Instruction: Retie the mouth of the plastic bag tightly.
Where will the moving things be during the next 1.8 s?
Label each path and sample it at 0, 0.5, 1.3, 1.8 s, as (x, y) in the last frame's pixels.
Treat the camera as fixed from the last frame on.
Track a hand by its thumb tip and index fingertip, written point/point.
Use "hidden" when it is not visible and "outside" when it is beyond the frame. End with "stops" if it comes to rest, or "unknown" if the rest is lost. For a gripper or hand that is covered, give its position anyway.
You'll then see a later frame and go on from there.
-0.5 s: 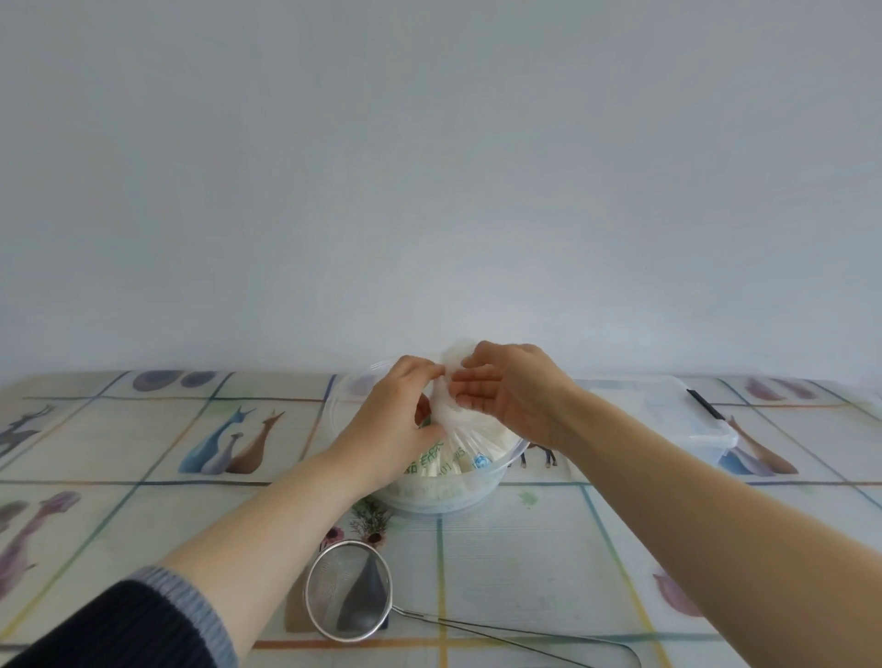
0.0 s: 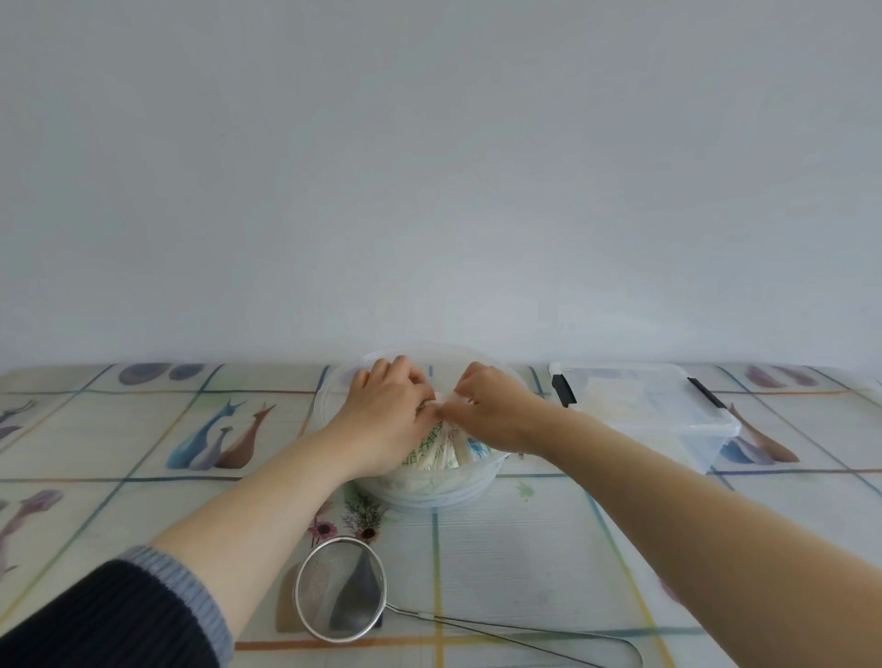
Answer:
white plastic bag with green print: (441, 442) (440, 446) (431, 446) (429, 464)
left hand: (442, 393)/(437, 406) (440, 380)/(438, 410) (415, 383)/(424, 387) (353, 453)/(359, 456)
right hand: (432, 402)/(470, 429) (443, 399)/(450, 397) (469, 420)/(463, 415) (485, 650)/(491, 630)

